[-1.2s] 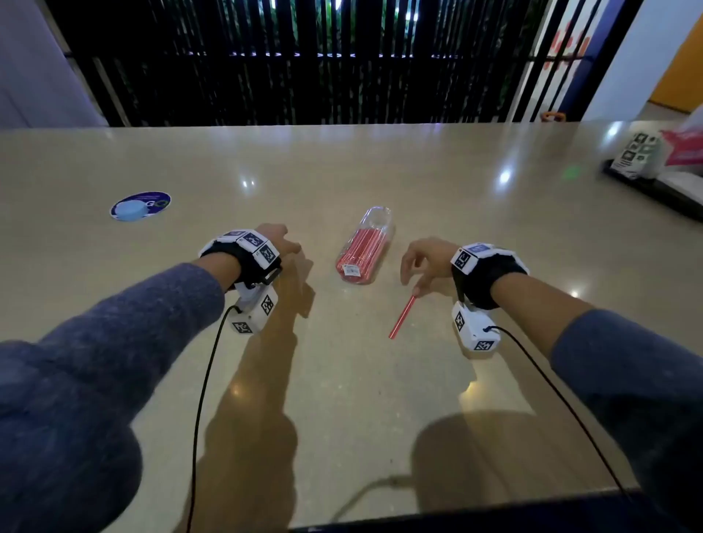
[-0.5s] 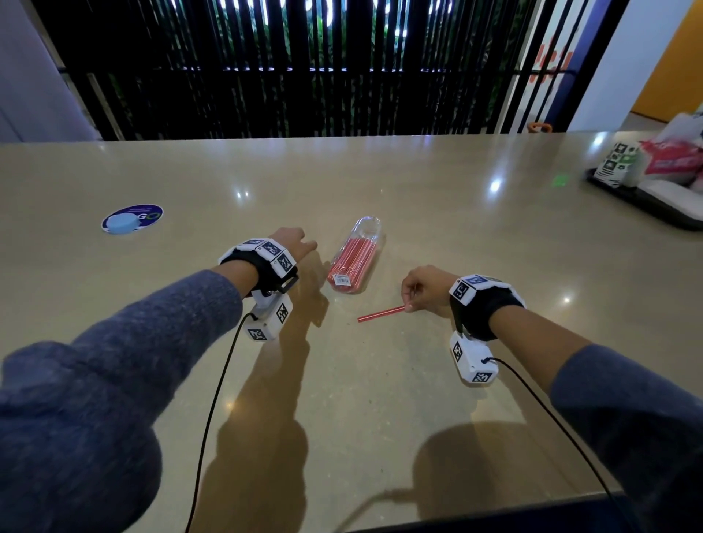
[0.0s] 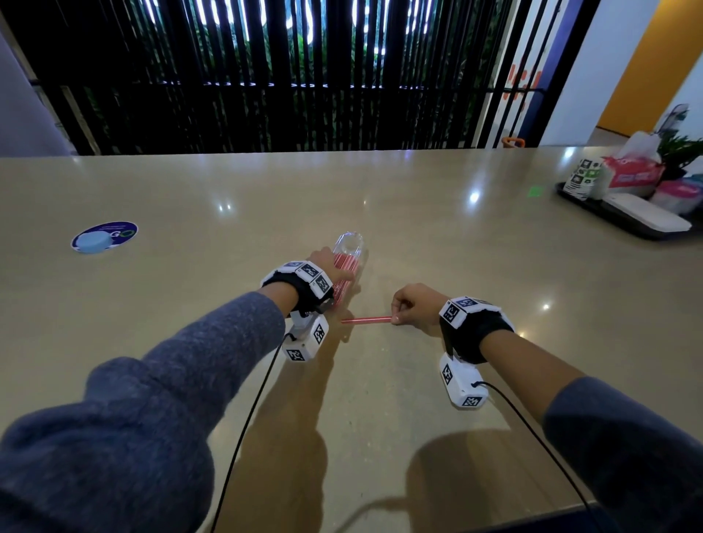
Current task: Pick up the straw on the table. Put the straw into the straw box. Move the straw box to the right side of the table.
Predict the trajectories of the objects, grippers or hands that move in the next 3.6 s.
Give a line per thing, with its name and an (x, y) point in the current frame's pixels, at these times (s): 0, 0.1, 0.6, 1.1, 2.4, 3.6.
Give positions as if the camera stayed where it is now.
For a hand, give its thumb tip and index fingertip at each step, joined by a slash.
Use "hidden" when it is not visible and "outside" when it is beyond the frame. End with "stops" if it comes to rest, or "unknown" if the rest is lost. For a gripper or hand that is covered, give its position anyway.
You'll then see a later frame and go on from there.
red striped straw: (371, 321) (372, 323) (378, 276) (374, 227) hidden hidden
clear container of red straws: (344, 267) (345, 267) (322, 262) (291, 265) (292, 267) (397, 238)
left hand: (355, 277)/(331, 269) (357, 281)/(335, 271) (334, 276)/(326, 270) (287, 293)/(279, 257) (294, 293)/(284, 257) (276, 310)/(264, 290)
right hand: (393, 322)/(396, 319) (394, 325)/(398, 322) (388, 272)/(393, 260) (393, 215)/(406, 207) (311, 230)/(337, 224) (375, 235)/(409, 210)

